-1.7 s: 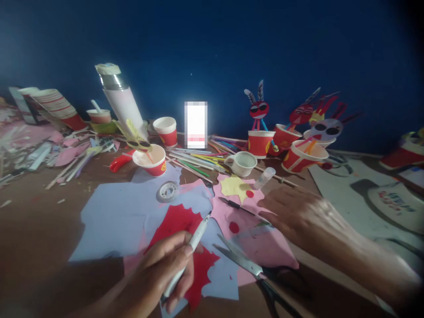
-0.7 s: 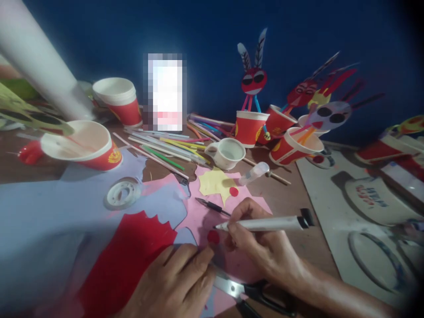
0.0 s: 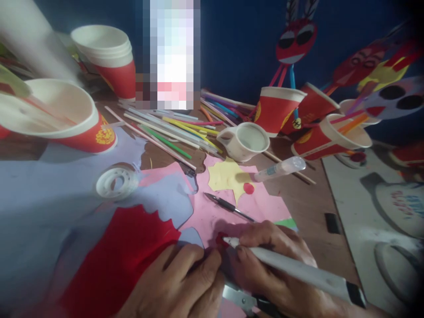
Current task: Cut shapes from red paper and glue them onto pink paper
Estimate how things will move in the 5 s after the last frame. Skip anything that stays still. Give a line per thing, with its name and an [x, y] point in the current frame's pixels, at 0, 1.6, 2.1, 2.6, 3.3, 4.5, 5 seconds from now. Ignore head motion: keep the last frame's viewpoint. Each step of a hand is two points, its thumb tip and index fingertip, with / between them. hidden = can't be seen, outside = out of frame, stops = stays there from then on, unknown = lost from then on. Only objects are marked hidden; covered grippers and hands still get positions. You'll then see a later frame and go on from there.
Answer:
white marker pen: [295, 268] [271, 283] [299, 273] [297, 271] [291, 271] [292, 271] [299, 272]
left hand: [208, 280]/[221, 273] [211, 289]/[220, 278] outside/[224, 278] [215, 300]/[222, 282] [223, 308]/[223, 280] outside/[224, 275] outside/[222, 276]
right hand: [243, 246]/[246, 253] [243, 260]/[231, 253] [251, 249]/[251, 254] [246, 246]/[245, 252] [237, 249]/[229, 240] [238, 253]/[240, 259] [247, 244]/[251, 257]

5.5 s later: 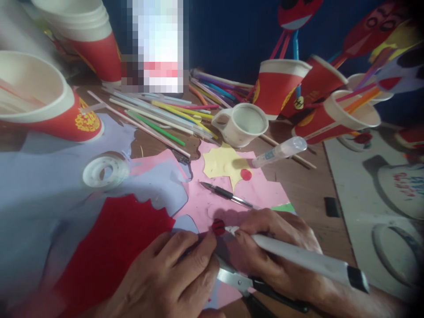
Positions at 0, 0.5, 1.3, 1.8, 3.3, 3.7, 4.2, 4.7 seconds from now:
white marker pen: [297, 256] [305, 272] [300, 258] [303, 257] [301, 268] [305, 256] [321, 259] hidden
left hand: [224, 302]/[219, 260] [223, 306]/[219, 261] [224, 299]/[220, 262] [220, 292]/[220, 261] [225, 300]/[220, 262] [224, 302]/[219, 265] [223, 307]/[219, 268] [201, 307]/[220, 296]
right hand: [244, 228]/[248, 241] [243, 239]/[248, 256] [245, 233]/[248, 247] [243, 233]/[241, 236] [241, 235]/[247, 252] [246, 231]/[252, 241] [261, 231]/[259, 207] unknown

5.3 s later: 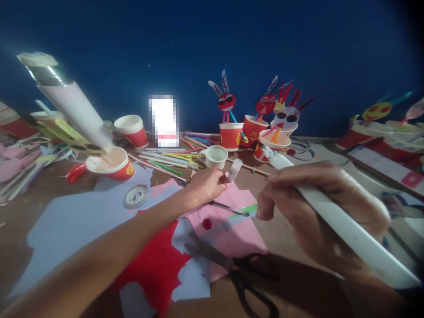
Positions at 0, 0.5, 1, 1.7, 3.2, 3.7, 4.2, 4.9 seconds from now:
white marker pen: [338, 221] [287, 222] [239, 222] [245, 218] [243, 225] [245, 225] [238, 226] [238, 228]
small red paper circle: [211, 188] [199, 189] [188, 219] [194, 213] stops
left hand: [227, 182]/[222, 187] [201, 190]/[197, 193] [186, 217]/[192, 223] [205, 234]/[203, 219] [206, 234]/[204, 220] [205, 233]/[204, 221] stops
right hand: [269, 186]/[267, 186] [246, 203]/[239, 194] [215, 218]/[205, 200] [220, 215]/[226, 221] [218, 221]/[224, 228] [217, 220]/[223, 227] [213, 221]/[218, 225] [215, 225]/[218, 230]

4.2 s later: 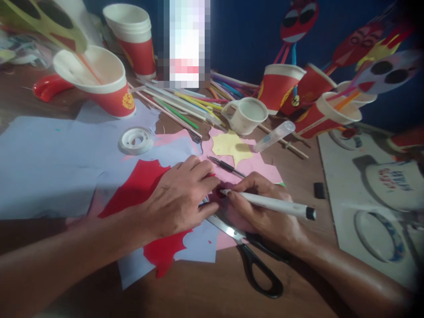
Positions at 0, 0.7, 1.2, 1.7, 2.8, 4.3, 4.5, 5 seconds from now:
white marker pen: [268, 203] [269, 206] [284, 202] [289, 196] [262, 205] [248, 195] [251, 193] [301, 176]
small red paper circle: [212, 176] [212, 176] [212, 176] hidden hidden [233, 187] stops
left hand: [216, 198]/[216, 187] [217, 198]/[216, 187] [217, 197]/[218, 186] [219, 199]/[218, 187] [211, 192]/[218, 176] [245, 244]/[238, 218] [246, 247]/[237, 221] [263, 254]/[239, 216]
right hand: [234, 191]/[238, 196] [236, 195]/[240, 202] [239, 191]/[245, 197] [242, 187]/[247, 189] [230, 195]/[231, 179] [255, 183]/[235, 175] [252, 185]/[237, 174] [259, 173]/[255, 177]

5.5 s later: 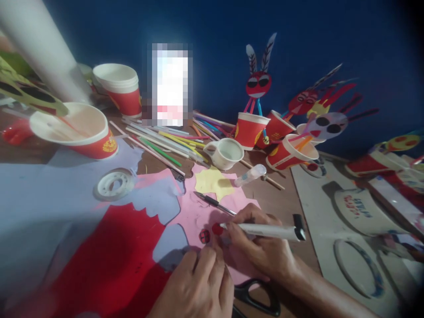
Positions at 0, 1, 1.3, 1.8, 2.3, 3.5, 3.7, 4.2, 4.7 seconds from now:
left hand: [210, 271]/[219, 267] [241, 313]/[223, 265] [243, 309]/[223, 264] [243, 314]/[224, 264] [241, 310]/[226, 261] [236, 303]/[222, 260] [237, 301]/[223, 261] [236, 305]/[222, 262] [235, 302]/[222, 265]
right hand: [231, 222]/[236, 230] [227, 226]/[231, 232] [227, 229]/[231, 234] [226, 227]/[230, 233] [228, 228]/[233, 238] [228, 227]/[232, 236] [228, 229]/[232, 237] [232, 225]/[237, 234] [232, 224]/[235, 233]

